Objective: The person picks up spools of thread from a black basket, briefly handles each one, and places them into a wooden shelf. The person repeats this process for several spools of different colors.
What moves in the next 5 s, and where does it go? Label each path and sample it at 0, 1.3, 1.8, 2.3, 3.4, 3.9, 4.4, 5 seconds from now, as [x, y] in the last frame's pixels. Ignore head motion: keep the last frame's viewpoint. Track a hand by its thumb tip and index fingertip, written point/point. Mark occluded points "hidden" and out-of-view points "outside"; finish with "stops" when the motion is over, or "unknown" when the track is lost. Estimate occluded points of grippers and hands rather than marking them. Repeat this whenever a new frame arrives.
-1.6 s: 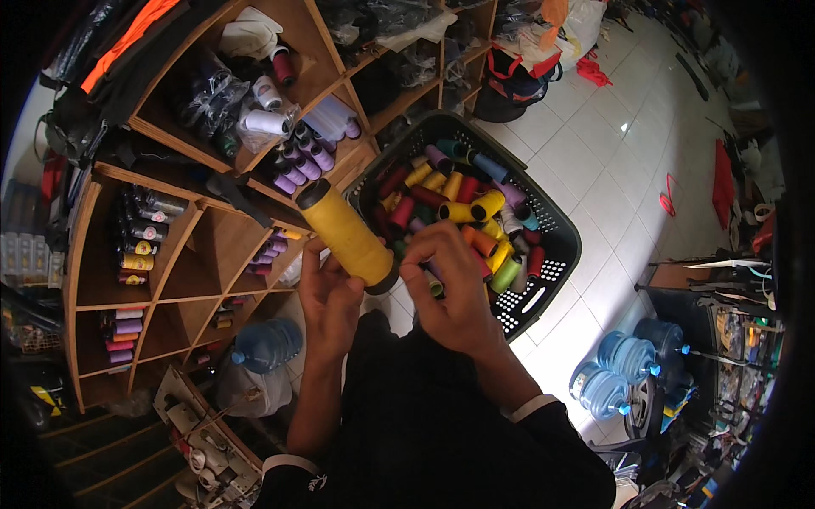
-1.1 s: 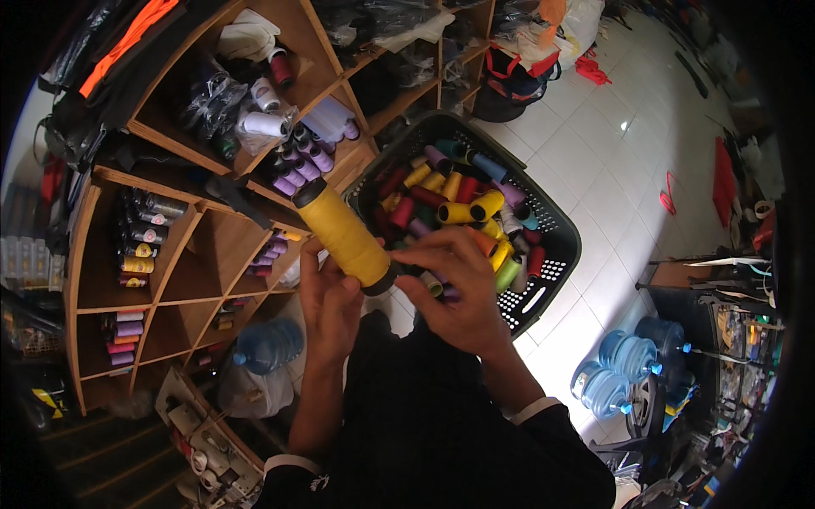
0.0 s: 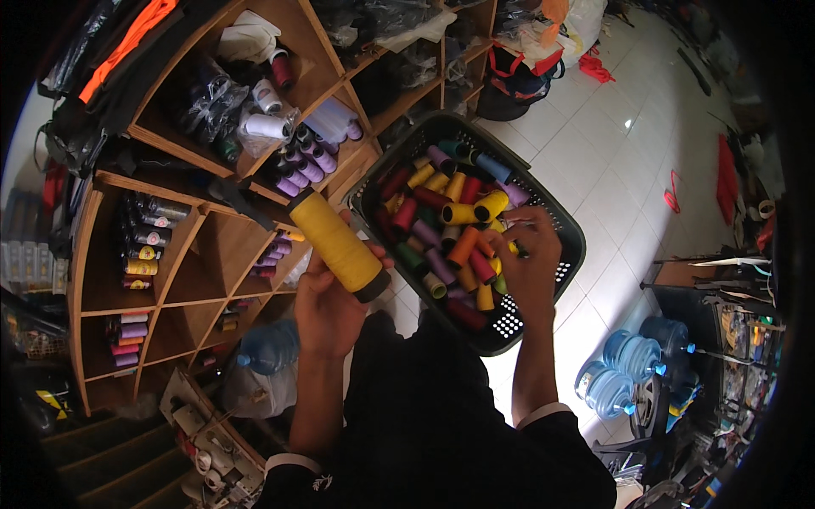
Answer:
yellow thread spool: [337, 244] [320, 253] [331, 251] [323, 253] [350, 269] [352, 262] [351, 259] [345, 266]
left hand: [322, 271]/[349, 217] [301, 274]/[338, 229] [304, 268]/[345, 231] [295, 261]/[340, 230] [327, 276]/[346, 241] [341, 288]/[339, 242] [347, 283]/[336, 243] [318, 282]/[338, 248]
right hand: [488, 240]/[494, 229] [464, 241]/[465, 218] [365, 299]/[371, 261] [432, 243]/[437, 225] [377, 275]/[372, 262] [388, 271]/[394, 267] [392, 264]/[398, 267] [361, 273]/[372, 248]

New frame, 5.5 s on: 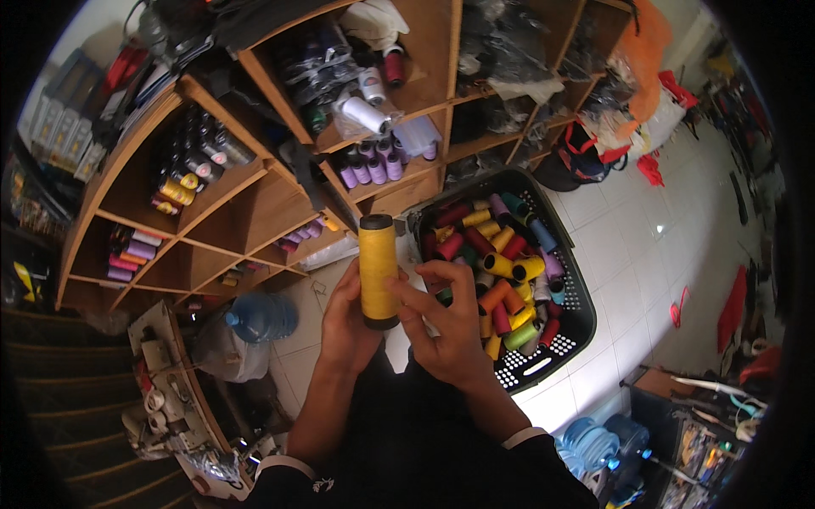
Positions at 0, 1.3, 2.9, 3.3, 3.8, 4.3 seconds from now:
yellow thread spool: [378, 271] [145, 377] [96, 267] [101, 253] stops
left hand: [354, 278]/[382, 253] [170, 383]/[157, 378] [109, 272]/[108, 265] [112, 262]/[114, 251] [110, 260]/[115, 248] [114, 256]/[119, 244]
right hand: [408, 307]/[398, 278] [175, 381]/[160, 369] [95, 282]/[106, 261] [99, 263]/[109, 246] [104, 256]/[111, 245] [104, 256]/[109, 251]

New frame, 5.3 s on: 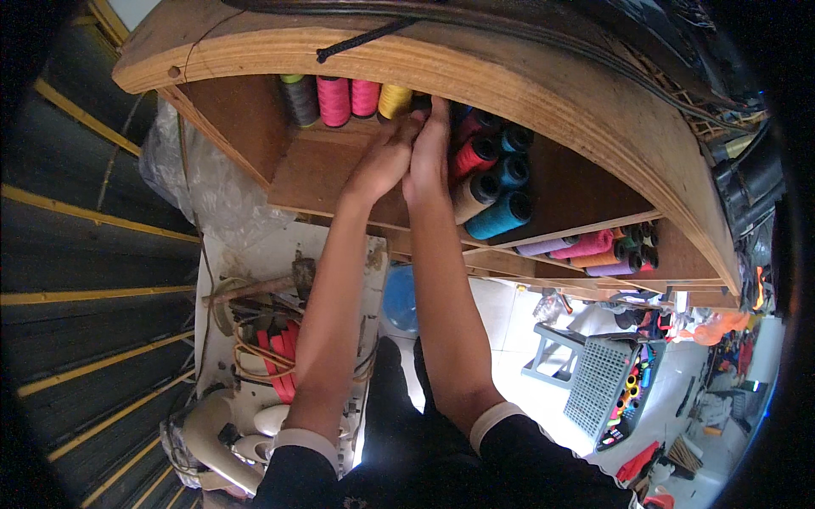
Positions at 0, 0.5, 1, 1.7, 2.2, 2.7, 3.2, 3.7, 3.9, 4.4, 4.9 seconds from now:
left hand: [413, 118]/[410, 110] [363, 100]/[299, 105] [355, 99]/[299, 103] [355, 102]/[296, 101] [349, 103]/[299, 107] [333, 116]/[306, 112] [465, 315]/[466, 311] [440, 379]/[430, 375] [418, 376]/[412, 378] [499, 363]/[489, 360] [539, 355]/[530, 352]
right hand: [437, 92]/[419, 85] [424, 89]/[425, 81] [416, 97]/[428, 86] [369, 114]/[404, 97] [377, 123]/[394, 107] [377, 124]/[385, 112] [433, 354]/[429, 339] [491, 411]/[491, 413] [483, 440]/[481, 443] [518, 432]/[515, 433] [592, 422]/[590, 421]

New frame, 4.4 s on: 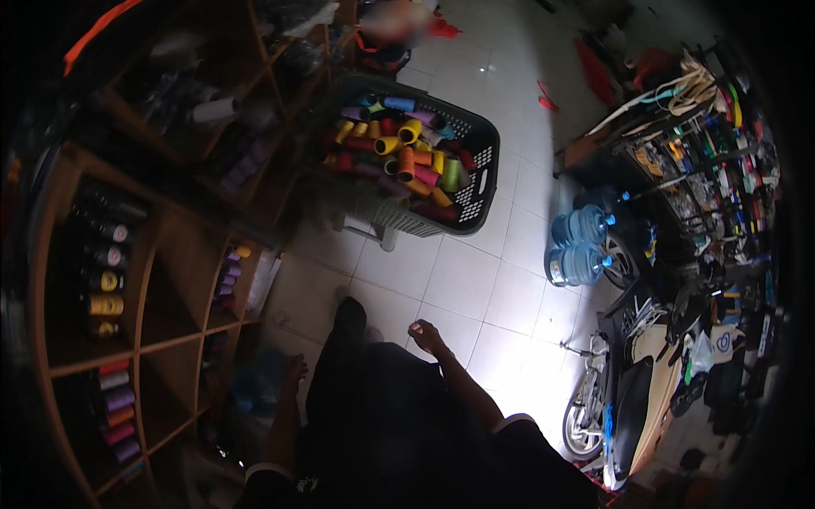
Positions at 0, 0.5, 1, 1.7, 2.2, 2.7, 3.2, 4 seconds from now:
orange thread spool: [406, 163] [406, 163] [406, 163] [415, 159] [468, 154] [468, 154] [468, 154] hidden
dark green thread spool: hidden hidden [367, 186] [367, 186] [367, 186] [367, 186] [367, 186] [465, 140]
purple thread spool: hidden [397, 189] [397, 189] [397, 189] [397, 189] hidden hidden [473, 168]
left hand: [302, 356]/[303, 360] [299, 312]/[300, 315] [297, 336]/[300, 341] [332, 320]/[333, 324] [334, 327]/[335, 332] [344, 345]/[348, 349] [345, 342]/[347, 344] [346, 336]/[348, 340]
right hand: [409, 330]/[413, 329] [416, 239]/[414, 240] [426, 184]/[429, 179] [413, 170]/[426, 154] [409, 185]/[409, 175] [372, 211]/[370, 196] [382, 210]/[376, 186] [458, 145]/[474, 146]

